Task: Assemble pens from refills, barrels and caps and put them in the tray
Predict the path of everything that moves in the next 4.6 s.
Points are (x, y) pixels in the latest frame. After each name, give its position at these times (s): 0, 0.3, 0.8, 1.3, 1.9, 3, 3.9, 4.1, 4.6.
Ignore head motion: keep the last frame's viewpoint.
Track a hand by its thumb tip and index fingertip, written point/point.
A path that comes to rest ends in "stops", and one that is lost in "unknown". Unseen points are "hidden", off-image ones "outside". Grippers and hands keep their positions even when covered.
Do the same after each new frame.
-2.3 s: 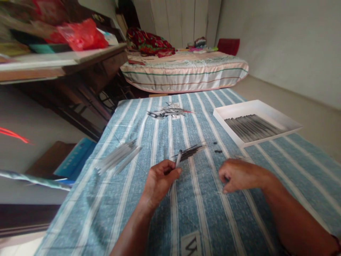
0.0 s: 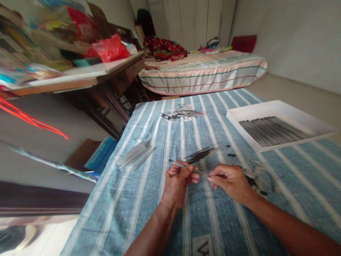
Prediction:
translucent pen with black refill: (189, 169) (189, 166) (200, 158) (265, 133) (260, 134) hidden hidden hidden hidden
pile of clear caps and black tips: (258, 179) (258, 179) (258, 179) (258, 179) (258, 179) (247, 177) (234, 166) (231, 164) (229, 162)
left hand: (194, 167)/(189, 168) (194, 165)/(189, 165) (199, 166)/(194, 161) (208, 173)/(205, 173) (208, 176)/(206, 175) (212, 182)/(209, 180) (213, 184)/(211, 181) stops
right hand: (207, 180)/(210, 182) (204, 176)/(209, 179) (212, 165)/(212, 170) (264, 132)/(263, 137) (261, 132)/(261, 137) (237, 180)/(246, 156) (220, 143)/(220, 139) (228, 139)/(226, 136) (215, 150)/(221, 139)

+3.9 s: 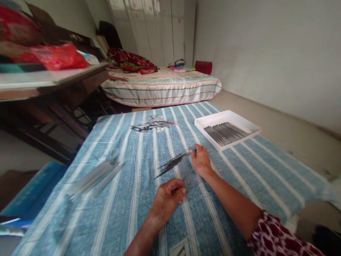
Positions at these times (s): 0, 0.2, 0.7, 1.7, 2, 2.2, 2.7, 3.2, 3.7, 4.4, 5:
pile of clear caps and black tips: (203, 167) (201, 166) (200, 165) (198, 163) (200, 161) (200, 161) (205, 162) (204, 163) (201, 165) (197, 159) (200, 160)
right hand: (192, 150)/(192, 147) (198, 145)/(197, 143) (189, 157)/(193, 146) (196, 155)/(193, 156) (205, 153)/(203, 152) (208, 159)/(208, 158) (219, 168)/(214, 156) (206, 168)/(204, 167) (201, 175)/(198, 173) (194, 161)/(192, 159) (205, 152)/(207, 156)

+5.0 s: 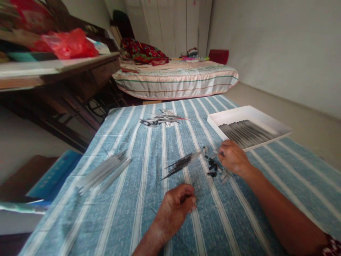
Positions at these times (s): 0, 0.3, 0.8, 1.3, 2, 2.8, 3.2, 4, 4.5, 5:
black ink refill: hidden hidden hidden hidden (185, 189) (189, 179) (194, 171) (188, 182) hidden hidden
translucent pen barrel: hidden hidden hidden hidden hidden (142, 180) (167, 184) (175, 185) (179, 186) (170, 180)
left hand: (196, 199)/(196, 198) (195, 199)/(196, 199) (165, 181)/(166, 177) (164, 186)/(167, 187) (140, 181)/(144, 178) (142, 180)/(145, 179) (169, 190)/(175, 184) unknown
right hand: (219, 153)/(220, 157) (209, 156)/(209, 159) (205, 158)/(204, 158) (199, 168)/(197, 168) (193, 186)/(190, 187) (200, 179)/(193, 179) (204, 172)/(198, 173) (200, 180)/(194, 180) (198, 184)/(193, 172) (212, 156)/(208, 158)

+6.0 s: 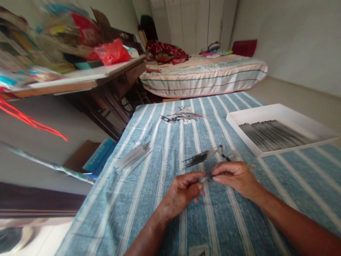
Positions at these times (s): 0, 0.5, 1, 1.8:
translucent pen barrel: (201, 180) (202, 185) stops
small black pen tip: (211, 176) (210, 181) (208, 182) (208, 185)
left hand: (204, 186)/(208, 178) (207, 190)/(212, 192) (204, 191)/(210, 195) (204, 192)/(208, 200)
right hand: (213, 179)/(213, 178) (212, 183)/(212, 182) (210, 183)/(209, 184) (209, 186)/(210, 189)

